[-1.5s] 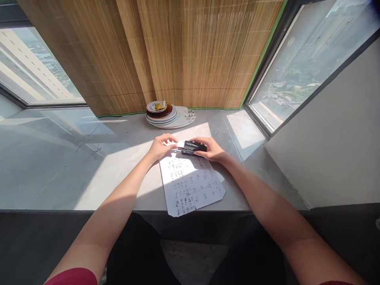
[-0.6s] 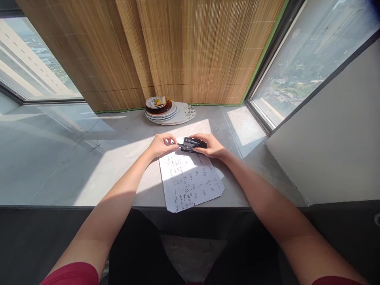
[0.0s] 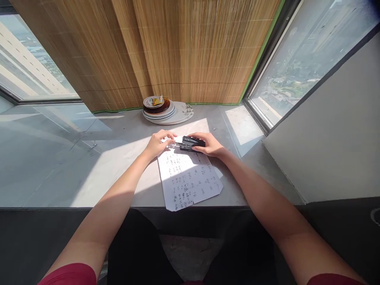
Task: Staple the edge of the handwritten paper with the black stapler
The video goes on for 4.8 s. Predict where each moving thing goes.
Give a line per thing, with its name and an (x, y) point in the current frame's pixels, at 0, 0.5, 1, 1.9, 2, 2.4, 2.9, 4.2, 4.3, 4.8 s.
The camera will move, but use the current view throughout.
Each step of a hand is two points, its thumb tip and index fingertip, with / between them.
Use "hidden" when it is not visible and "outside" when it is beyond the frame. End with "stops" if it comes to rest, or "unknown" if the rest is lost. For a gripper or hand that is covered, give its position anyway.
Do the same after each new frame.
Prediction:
black stapler: (191, 143) (191, 144) (191, 143) (193, 143) (193, 142) (195, 141) (192, 143) (207, 136) (207, 136) (201, 138)
handwritten white paper: (188, 174) (188, 174) (188, 174) (188, 174) (188, 174) (188, 174) (188, 174) (172, 179) (172, 178) (177, 178)
left hand: (175, 140)/(174, 142) (175, 138)/(174, 138) (179, 145)/(178, 143) (177, 146)/(176, 143) (177, 146)/(176, 143) (176, 145)/(175, 142) (183, 147)/(181, 145) (182, 153)/(194, 150) (183, 154)/(195, 150) (191, 159)/(196, 149)
right hand: (193, 148)/(186, 139) (193, 148)/(186, 139) (193, 148)/(186, 139) (195, 147)/(188, 139) (195, 147)/(188, 138) (196, 145)/(190, 137) (190, 147)/(185, 139) (205, 137)/(199, 133) (205, 138)/(199, 133) (198, 138)/(191, 133)

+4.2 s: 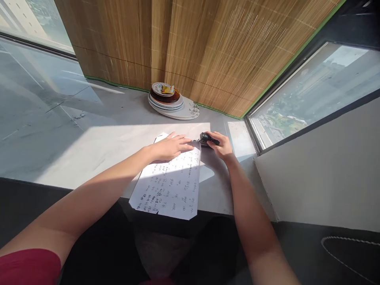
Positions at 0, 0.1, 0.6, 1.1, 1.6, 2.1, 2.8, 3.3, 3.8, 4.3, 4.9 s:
black stapler: (208, 140) (208, 140) (202, 141) (198, 140) (198, 140) (197, 141) (195, 141) (211, 135) (176, 154) (210, 163) (210, 163)
handwritten white paper: (170, 176) (170, 175) (174, 175) (173, 176) (173, 176) (173, 176) (173, 176) (173, 176) (173, 176) (205, 177) (201, 170)
left hand: (180, 151)/(193, 150) (181, 152)/(194, 151) (189, 159)/(195, 151) (189, 159)/(196, 151) (189, 158)/(196, 151) (189, 159)/(195, 153) (188, 158)/(195, 151) (187, 156)/(193, 143) (164, 127)/(171, 126) (162, 128)/(169, 128) (127, 131)/(132, 129)
right hand: (208, 141)/(202, 135) (207, 142)/(202, 136) (201, 141)/(195, 133) (199, 140)/(192, 135) (200, 141)/(193, 136) (199, 141)/(192, 136) (200, 143)/(192, 137) (212, 139)/(213, 136) (179, 160)/(180, 157) (232, 146)/(225, 150) (208, 141)/(208, 133)

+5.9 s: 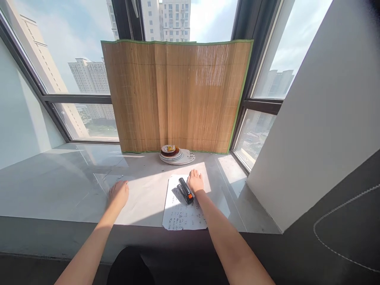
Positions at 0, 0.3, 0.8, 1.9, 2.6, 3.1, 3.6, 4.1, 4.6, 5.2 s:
black stapler: (185, 191) (185, 191) (189, 192) (185, 196) (174, 186) (164, 188) (183, 197) (189, 199) stops
right hand: (189, 179)/(190, 172) (193, 177)/(192, 173) (189, 198)/(188, 189) (189, 196)/(186, 190) (175, 188)/(170, 186) (169, 190)/(163, 191) (185, 196)/(188, 190) (162, 194)/(161, 194) (212, 174)/(213, 175) (213, 182)/(213, 186)

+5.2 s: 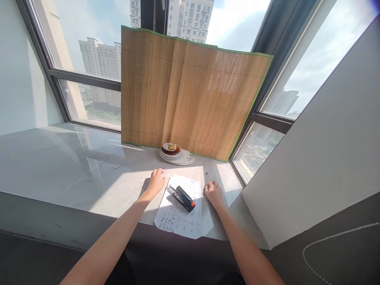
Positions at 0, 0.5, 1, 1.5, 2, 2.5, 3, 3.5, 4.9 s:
left hand: (165, 176)/(163, 175) (161, 181)/(161, 181) (163, 183)/(166, 180) (164, 183)/(169, 177) (169, 189)/(171, 187) (171, 191)/(173, 190) (171, 192)/(172, 193) (169, 191)/(169, 191) (168, 188)/(170, 189)
right hand: (208, 185)/(207, 189) (209, 185)/(208, 189) (187, 193)/(186, 190) (188, 196)/(186, 191) (188, 196)/(185, 191) (188, 197)/(186, 191) (188, 196)/(186, 190) (190, 192)/(188, 188) (185, 200)/(183, 191)

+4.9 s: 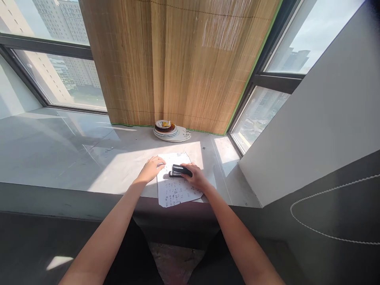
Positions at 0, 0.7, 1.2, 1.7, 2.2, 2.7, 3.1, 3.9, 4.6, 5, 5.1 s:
black stapler: (181, 172) (205, 171) (205, 171) (205, 171) (185, 170) (209, 164) (202, 158) (202, 156) (194, 155) stops
left hand: (164, 165)/(166, 166) (162, 162)/(166, 163) (160, 160)/(164, 162) (160, 160)/(163, 163) (166, 164)/(170, 163) (166, 167)/(170, 164) (168, 168)/(170, 164) (193, 169)/(199, 165) (194, 172)/(200, 169) (194, 172)/(198, 171) (194, 173)/(198, 171)
right hand: (182, 174)/(179, 166) (213, 159)/(210, 161) (198, 155)/(198, 150) (201, 150)/(203, 148) (185, 174)/(183, 170) (207, 165)/(205, 158) (200, 159)/(198, 152) (201, 157)/(197, 151) (199, 157)/(193, 151) stops

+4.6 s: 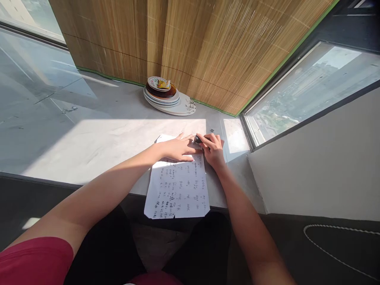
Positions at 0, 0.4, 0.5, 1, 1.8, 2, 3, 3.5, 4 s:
black stapler: (200, 140) (199, 141) (199, 141) (195, 142) (226, 139) (196, 153) hidden hidden hidden
handwritten white paper: (178, 177) (178, 177) (178, 177) (178, 177) (178, 177) (178, 177) (195, 165) (163, 161) (140, 160)
left hand: (193, 161)/(201, 157) (193, 161)/(198, 159) (193, 161)/(197, 159) (193, 162)/(197, 157) (159, 99)/(153, 119) (159, 100)/(151, 117) (155, 99)/(149, 117) (129, 115)/(126, 122) (106, 120)/(111, 127)
right hand: (203, 142)/(196, 132) (203, 142)/(195, 134) (203, 142)/(194, 135) (203, 144)/(193, 136) (215, 141)/(220, 145) (191, 150)/(196, 154) (204, 136)/(207, 130) (171, 128)/(175, 121) (148, 125)/(154, 115)

